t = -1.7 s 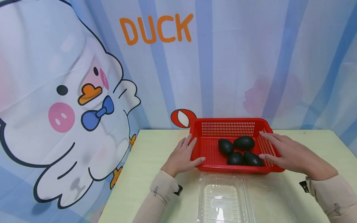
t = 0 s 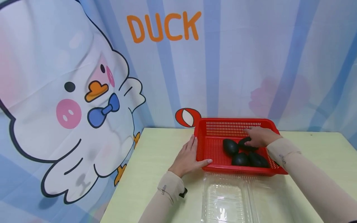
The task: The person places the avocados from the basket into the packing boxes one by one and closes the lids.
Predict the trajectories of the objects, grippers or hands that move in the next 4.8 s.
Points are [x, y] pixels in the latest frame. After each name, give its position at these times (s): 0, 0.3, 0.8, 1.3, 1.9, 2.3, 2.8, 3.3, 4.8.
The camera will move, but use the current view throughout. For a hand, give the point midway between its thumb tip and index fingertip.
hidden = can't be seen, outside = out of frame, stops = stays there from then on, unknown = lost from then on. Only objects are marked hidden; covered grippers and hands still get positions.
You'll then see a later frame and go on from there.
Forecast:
dark avocado: [247, 144] [246, 144] [245, 145] [248, 142] [246, 145] [236, 184] [229, 215] [225, 218] [233, 216]
right hand: [239, 137] [239, 142] [238, 144] [240, 140] [238, 145] [228, 181] [224, 214] [222, 218] [217, 185]

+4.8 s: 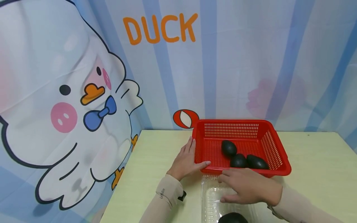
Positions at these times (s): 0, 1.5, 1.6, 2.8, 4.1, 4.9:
dark avocado: [229, 149] [227, 148] [226, 147] [225, 146] [211, 219] [213, 215]
right hand: [216, 186] [219, 144] [218, 144] [217, 145] [206, 217] [207, 211]

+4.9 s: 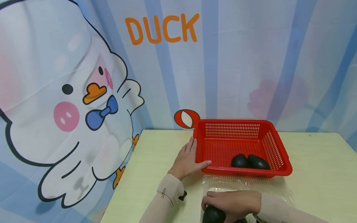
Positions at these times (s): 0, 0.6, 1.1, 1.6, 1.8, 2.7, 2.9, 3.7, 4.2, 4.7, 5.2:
dark avocado: [239, 161] [239, 161] [239, 161] [239, 161] [239, 161] [239, 161] [239, 161] [240, 160] [239, 159] [232, 153] [232, 154]
right hand: [208, 211] [209, 216] [211, 206] [216, 175] [217, 164] [224, 155] [225, 157] [236, 160] [232, 157] [228, 152] [226, 152]

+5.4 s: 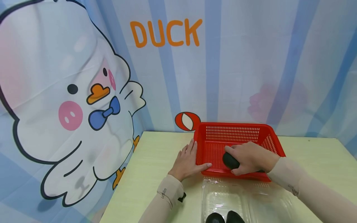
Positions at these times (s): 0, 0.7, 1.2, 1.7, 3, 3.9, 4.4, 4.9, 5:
dark avocado: [231, 160] [230, 200] [229, 205] [228, 205] [235, 206] stops
right hand: [225, 159] [222, 195] [220, 201] [220, 201] [226, 174] [233, 157] [240, 165] unknown

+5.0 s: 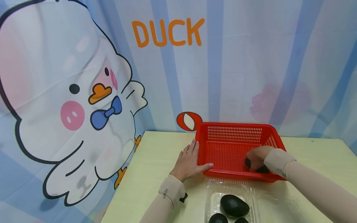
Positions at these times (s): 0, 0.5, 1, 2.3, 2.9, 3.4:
dark avocado: [253, 165] [247, 160] [233, 172] [214, 201] [215, 203] [217, 204]
right hand: [246, 165] [236, 158] [223, 172] [210, 198] [209, 196] [212, 198]

